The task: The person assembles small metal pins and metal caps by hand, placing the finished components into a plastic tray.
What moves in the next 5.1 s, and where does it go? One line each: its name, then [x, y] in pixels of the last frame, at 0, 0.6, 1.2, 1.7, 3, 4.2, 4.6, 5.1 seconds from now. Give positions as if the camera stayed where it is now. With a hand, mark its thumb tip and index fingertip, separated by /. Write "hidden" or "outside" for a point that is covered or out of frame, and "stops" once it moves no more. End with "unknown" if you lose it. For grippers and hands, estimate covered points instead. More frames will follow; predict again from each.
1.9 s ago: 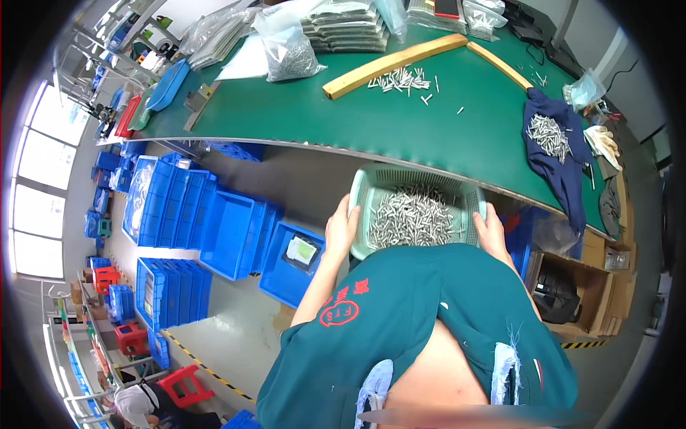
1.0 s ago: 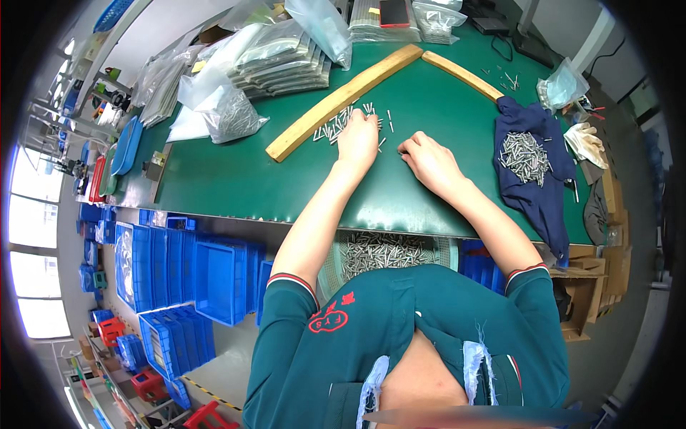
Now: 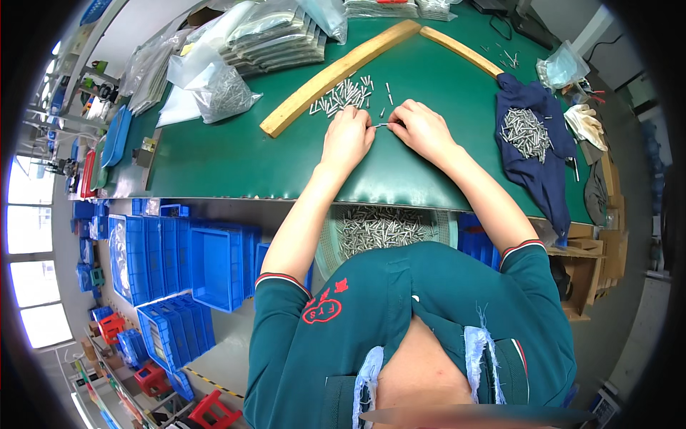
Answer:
small bunch of metal pins: [377, 125] [385, 154] [394, 182] [396, 181] [403, 202] [400, 210] [396, 208] [412, 203]
left hand: [373, 131]/[367, 125] [379, 165]/[374, 153] [387, 190]/[385, 180] [389, 193]/[380, 185] [396, 206]/[410, 212] [403, 214]/[408, 221] [401, 215]/[402, 215] [355, 185]/[353, 176]
right hand: [394, 126]/[397, 122] [393, 162]/[385, 134] [405, 188]/[398, 176] [404, 188]/[403, 174] [404, 205]/[405, 197] [416, 214]/[399, 188] [404, 206]/[395, 198] [415, 193]/[404, 193]

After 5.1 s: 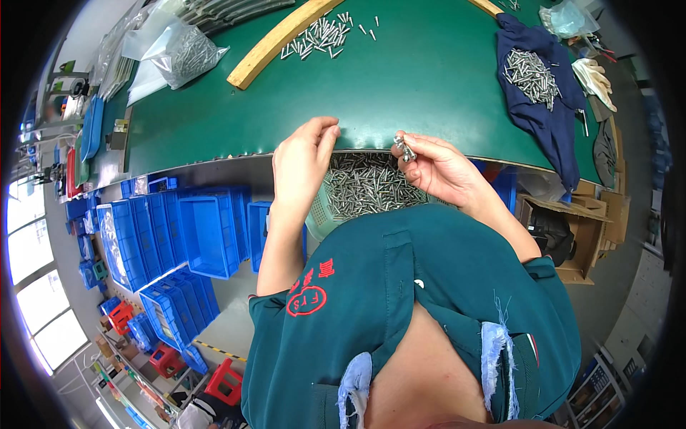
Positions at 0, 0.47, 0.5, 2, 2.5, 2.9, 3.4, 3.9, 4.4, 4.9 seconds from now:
small bunch of metal pins: [404, 149] [400, 162] [396, 167] hidden hidden hidden hidden hidden hidden hidden
small bunch of metal pins: hidden hidden hidden [389, 108] [377, 113] [370, 119] [375, 121] [382, 123] [391, 129] [394, 149]
left hand: [337, 132]/[335, 122] [304, 134]/[307, 117] [296, 132]/[295, 115] [374, 115]/[379, 100] [377, 124]/[371, 107] [360, 123]/[357, 114] [359, 127]/[352, 120] [369, 132]/[361, 127] [380, 157]/[392, 161] [391, 151]/[406, 158]
right hand: [407, 137]/[394, 138] [403, 150]/[389, 152] [399, 156]/[388, 158] [404, 112]/[402, 101] [400, 122]/[405, 115] [386, 128]/[389, 121] [381, 134]/[382, 114] [384, 135]/[383, 116] [389, 134]/[389, 124] [407, 154]/[394, 137]

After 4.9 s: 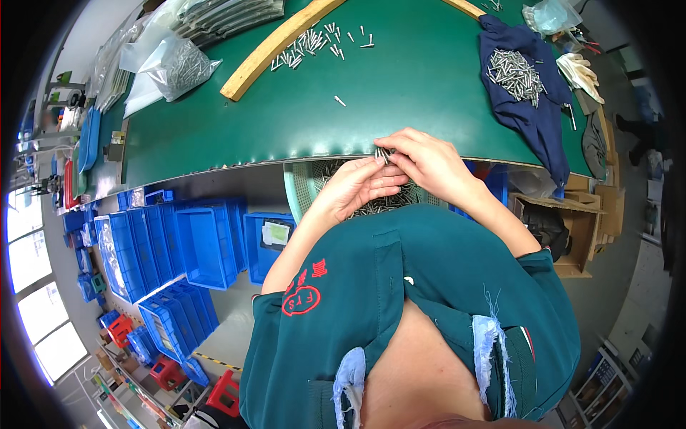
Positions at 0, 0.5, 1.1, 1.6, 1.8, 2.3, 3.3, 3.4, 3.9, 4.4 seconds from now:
small bunch of metal pins: [383, 154] [379, 127] [366, 109] [364, 108] [362, 109] [362, 115] [363, 118] [364, 119] [378, 127] [377, 132]
single metal pin: hidden hidden hidden hidden hidden [376, 123] [526, 65] hidden hidden hidden
left hand: [380, 156]/[395, 163] [378, 129]/[392, 132] [367, 110]/[377, 115] [365, 112]/[375, 116] [365, 113]/[374, 118] [366, 118]/[371, 125] [367, 121]/[377, 123] [371, 122]/[381, 125] [381, 135]/[390, 137] [382, 138]/[390, 140]
right hand: [395, 159]/[382, 143] [394, 133]/[377, 104] [377, 114]/[369, 80] [376, 112]/[365, 90] [375, 112]/[366, 95] [373, 113]/[366, 109] [526, 67]/[530, 59] [496, 66]/[492, 50] [393, 127]/[379, 105] [390, 127]/[379, 103]

